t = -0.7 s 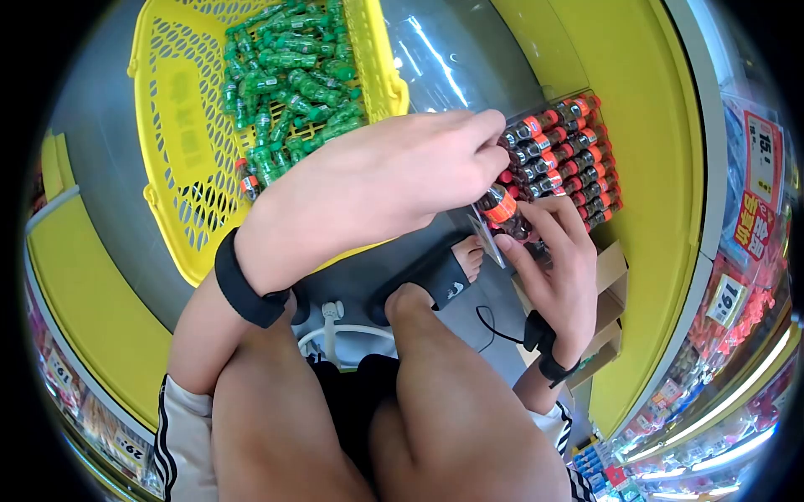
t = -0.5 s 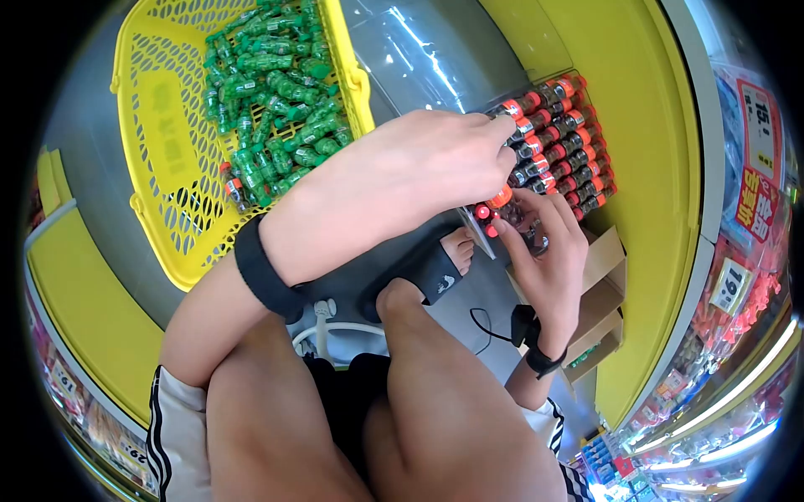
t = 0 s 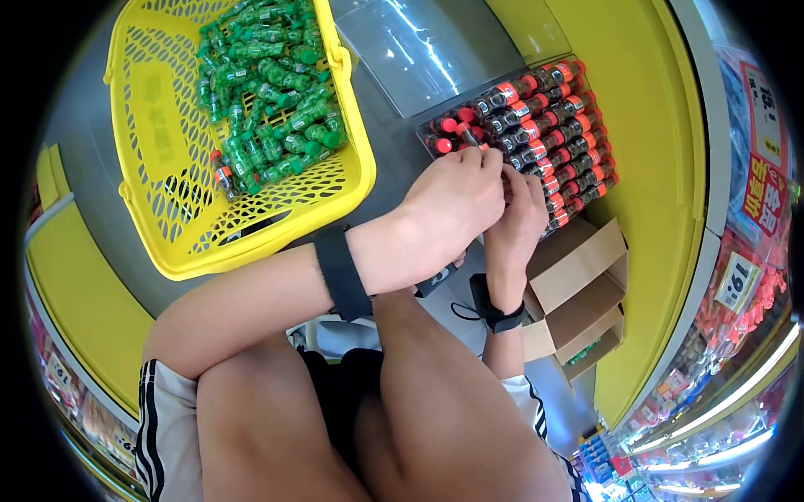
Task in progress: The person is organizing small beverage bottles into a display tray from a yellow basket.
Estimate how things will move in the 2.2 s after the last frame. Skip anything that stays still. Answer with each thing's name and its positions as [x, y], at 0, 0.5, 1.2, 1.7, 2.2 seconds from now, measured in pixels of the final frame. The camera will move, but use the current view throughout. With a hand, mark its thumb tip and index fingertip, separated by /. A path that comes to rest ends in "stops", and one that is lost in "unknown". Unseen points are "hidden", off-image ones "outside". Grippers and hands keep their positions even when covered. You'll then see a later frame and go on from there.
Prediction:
small cola bottle with red cap and label: [488, 160] [480, 143] [479, 140] [468, 127] hidden
left hand: [443, 222]/[467, 181] [443, 183]/[458, 154] [440, 185]/[459, 153] [460, 192]/[463, 182] [379, 158]/[388, 136]
right hand: [491, 181]/[501, 163] [487, 167]/[497, 160] [486, 163]/[496, 160] [493, 179]/[497, 157] [426, 164]/[427, 146]

